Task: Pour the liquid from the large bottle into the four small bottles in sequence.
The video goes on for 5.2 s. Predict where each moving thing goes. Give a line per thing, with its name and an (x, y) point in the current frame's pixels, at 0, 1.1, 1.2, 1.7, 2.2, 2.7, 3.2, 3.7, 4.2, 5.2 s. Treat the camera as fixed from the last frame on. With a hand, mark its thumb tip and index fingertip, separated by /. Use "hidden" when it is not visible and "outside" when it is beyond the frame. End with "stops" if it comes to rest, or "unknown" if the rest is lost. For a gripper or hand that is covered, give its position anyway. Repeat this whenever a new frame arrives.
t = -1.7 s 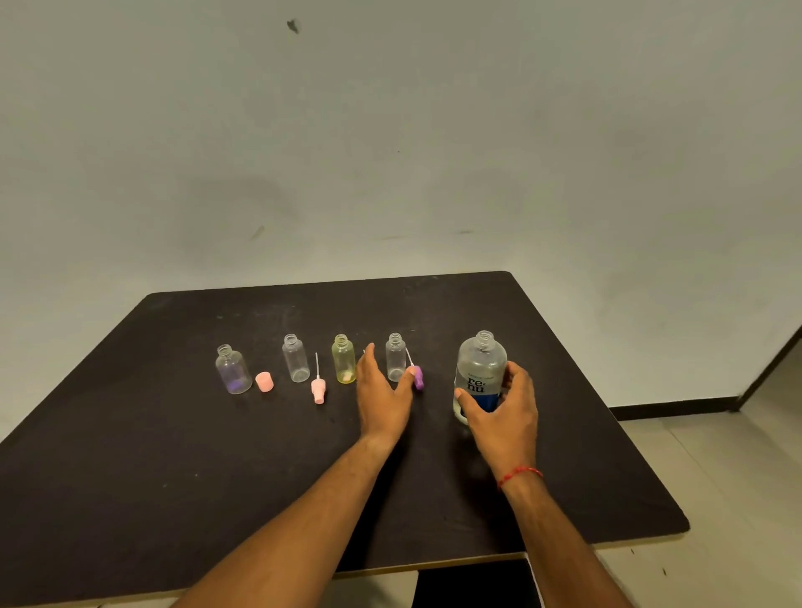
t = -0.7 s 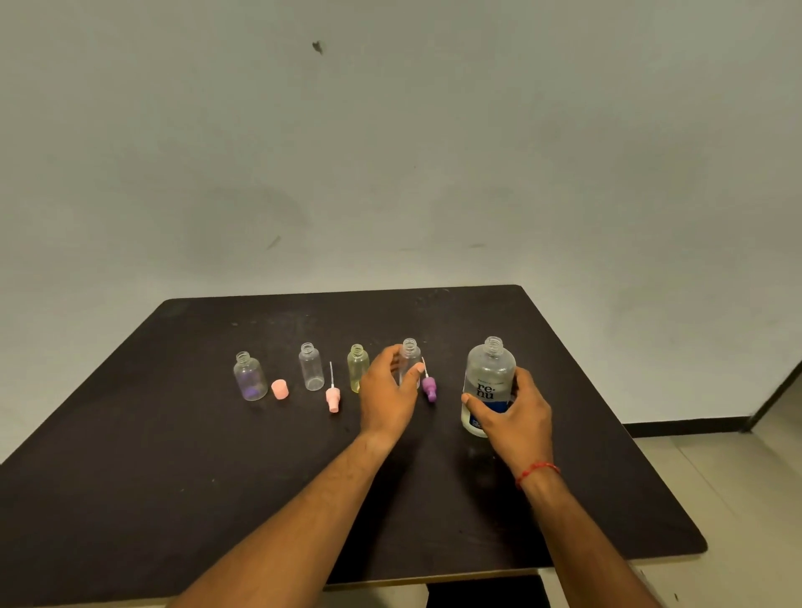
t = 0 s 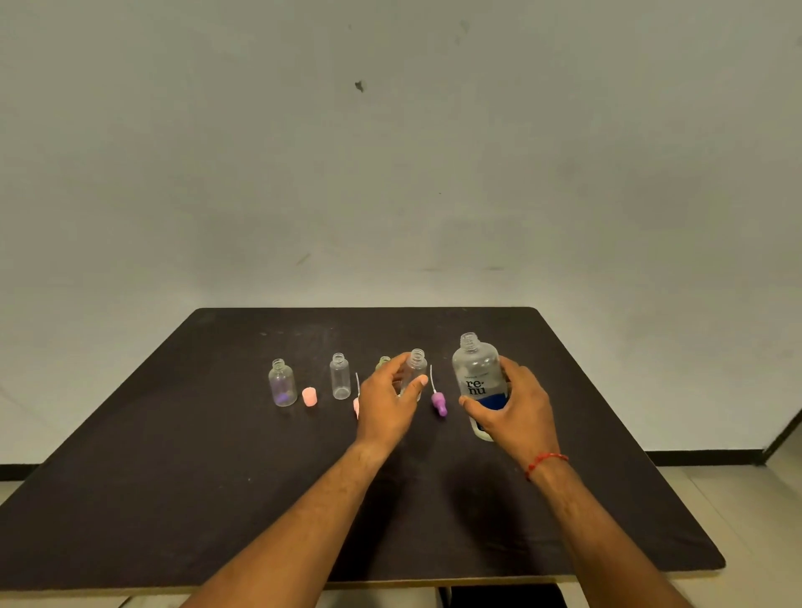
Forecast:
large clear bottle with blue label: (481, 382) (466, 365) (468, 364) (475, 360) (477, 356) stops
right hand: (462, 401)/(491, 359) (464, 393)/(472, 337) (467, 392)/(472, 334) (477, 386)/(475, 326) (482, 383)/(475, 320) stops

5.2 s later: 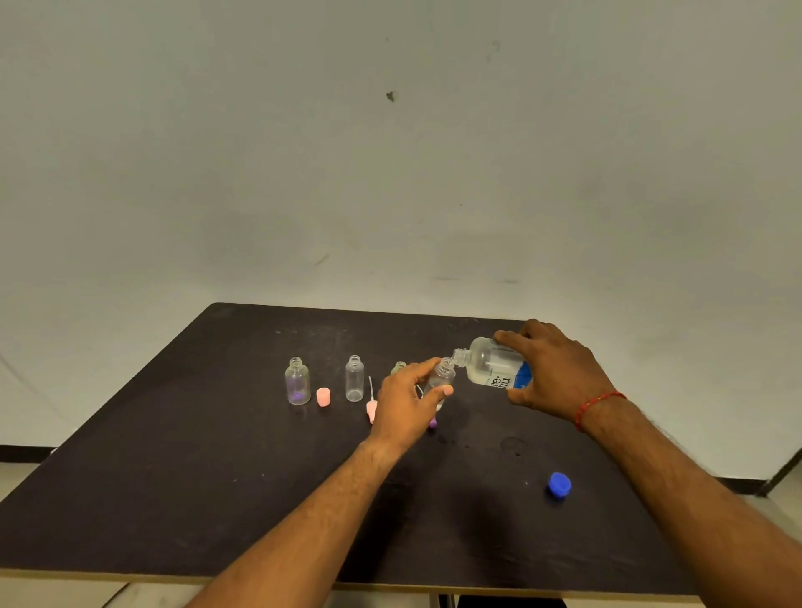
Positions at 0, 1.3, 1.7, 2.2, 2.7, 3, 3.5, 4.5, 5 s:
large clear bottle with blue label: (499, 364) (500, 364) (505, 374) (527, 398) (528, 400) (524, 400) (524, 400) (511, 396) (489, 380)
small clear bottle: (440, 380) (441, 380) (449, 380) (465, 381) (458, 388) (456, 390) stops
left hand: (447, 387)/(438, 357) (448, 388)/(438, 356) (458, 388)/(452, 356) (474, 384)/(468, 366) (467, 391)/(459, 377) (464, 394)/(457, 377) (449, 382)/(437, 363) (406, 373)/(395, 359) (424, 366)/(411, 343)
right hand: (502, 390)/(495, 327) (503, 392)/(496, 329) (506, 402)/(508, 343) (506, 414)/(530, 383) (506, 414)/(532, 383) (502, 415)/(529, 384) (500, 415)/(527, 384) (489, 411)/(516, 375) (472, 398)/(492, 348)

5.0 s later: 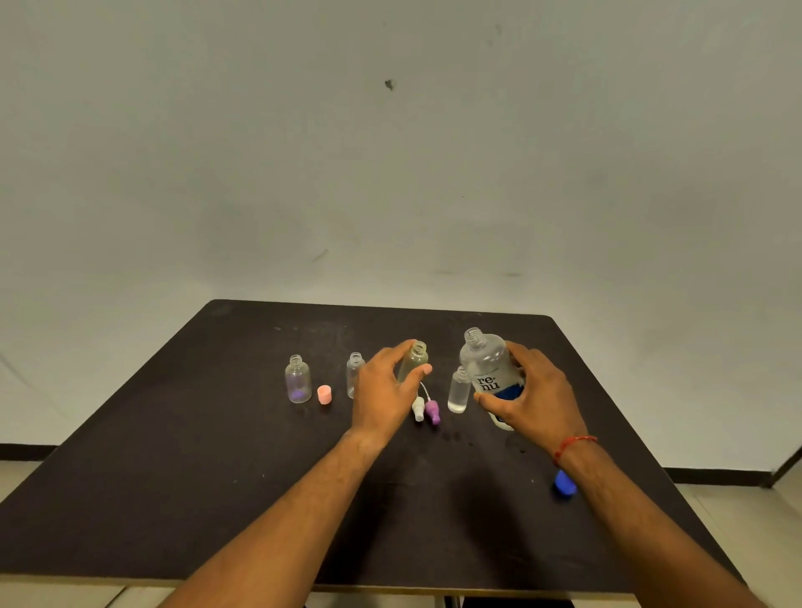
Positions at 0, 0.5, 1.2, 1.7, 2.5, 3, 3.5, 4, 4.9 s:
large clear bottle with blue label: (494, 377) (471, 374) (469, 367) stops
small yellow-tinted bottle: (414, 365) (413, 374) (404, 375) (403, 376) (403, 380) stops
left hand: (427, 363)/(413, 339) (431, 376)/(417, 348) (426, 376)/(414, 349) (425, 377)/(413, 349) (425, 381)/(413, 354) stops
right hand: (477, 396)/(497, 344) (464, 401)/(476, 341) (469, 393)/(470, 333) (469, 389)/(469, 327) stops

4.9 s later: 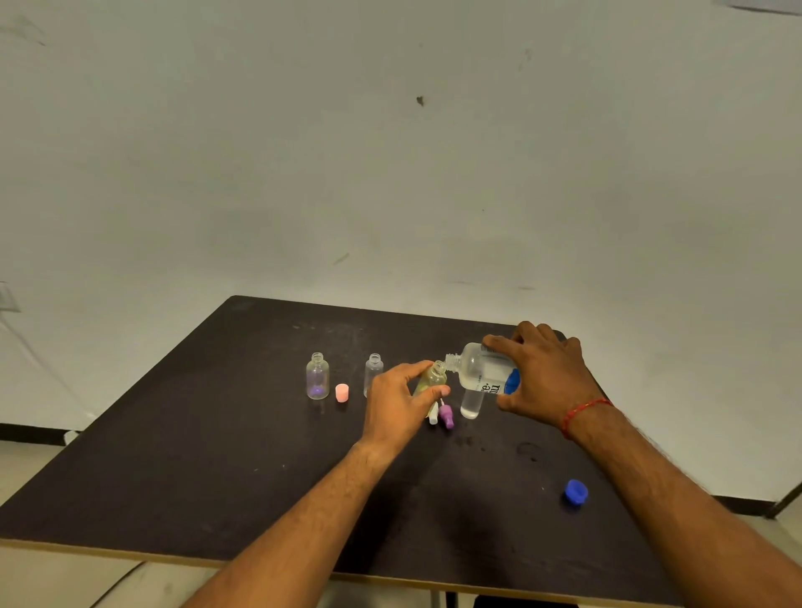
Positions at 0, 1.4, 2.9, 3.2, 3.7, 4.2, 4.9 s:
large clear bottle with blue label: (489, 370) (490, 370) (511, 388) (513, 401) (513, 403) (499, 400) (486, 390)
small yellow-tinted bottle: (431, 382) (432, 381) (417, 377) (415, 380) (413, 386) stops
left hand: (445, 386)/(430, 359) (447, 386)/(434, 358) (428, 373)/(416, 353) (423, 375)/(412, 356) (422, 382)/(411, 364) (375, 373)/(370, 371) (385, 367)/(376, 353)
right hand: (489, 396)/(485, 334) (492, 395)/(486, 333) (491, 407)/(512, 365) (492, 417)/(515, 378) (493, 418)/(516, 381) (477, 417)/(501, 379) (466, 407)/(488, 364)

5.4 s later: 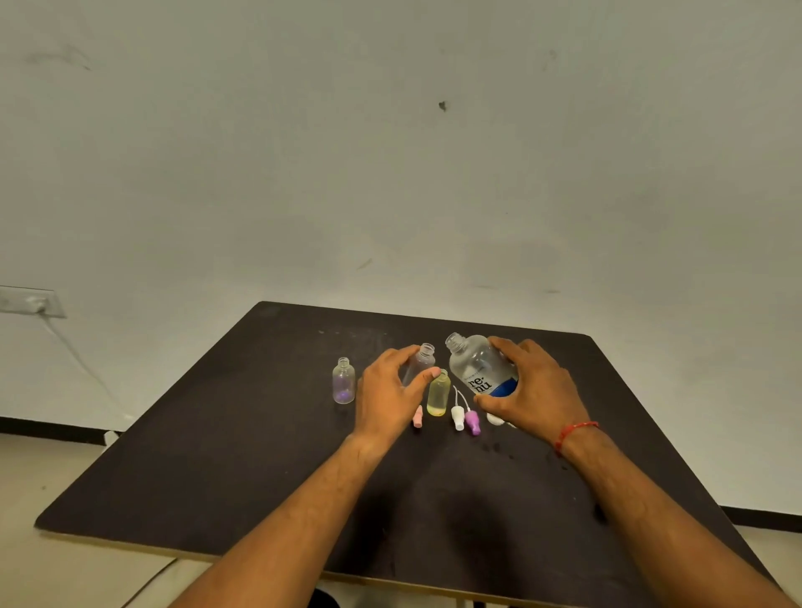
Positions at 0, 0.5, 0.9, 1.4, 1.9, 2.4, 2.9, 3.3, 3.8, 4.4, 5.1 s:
small clear bottle: (420, 365) (415, 376) (413, 379) (416, 380) (417, 382) stops
left hand: (437, 366)/(420, 343) (435, 378)/(418, 351) (432, 382)/(414, 353) (436, 383)/(419, 356) (438, 385)/(421, 356) (439, 385)/(421, 356) (440, 386)/(424, 359) stops
right hand: (475, 396)/(488, 339) (475, 398)/(478, 340) (477, 394)/(474, 334) (486, 392)/(475, 329) stops

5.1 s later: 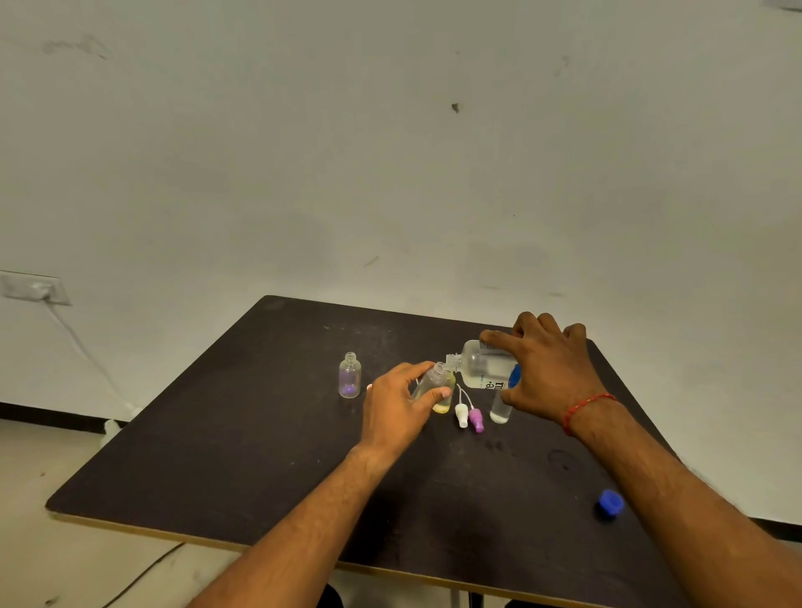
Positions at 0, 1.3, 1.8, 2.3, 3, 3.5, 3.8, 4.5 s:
large clear bottle with blue label: (489, 365) (505, 396) (502, 390) (486, 382) (448, 362) (441, 361) (442, 357) (445, 348)
small clear bottle: (430, 381) (402, 377) (398, 389) stops
small purple-tinted bottle: (350, 375) (350, 375) (350, 375) (350, 373) (380, 360) (385, 370) stops
left hand: (448, 387)/(434, 360) (410, 376)/(402, 361) (401, 375)/(386, 356) (369, 379)/(344, 357) (398, 371)/(386, 346) (404, 383)/(392, 354) (401, 385)/(389, 353) (406, 384)/(395, 356)
right hand: (499, 387)/(483, 329) (480, 413)/(506, 373) (478, 408)/(506, 367) (462, 401)/(488, 358) (437, 389)/(453, 332) (441, 387)/(444, 328) (443, 379)/(441, 320) (458, 366)/(443, 311)

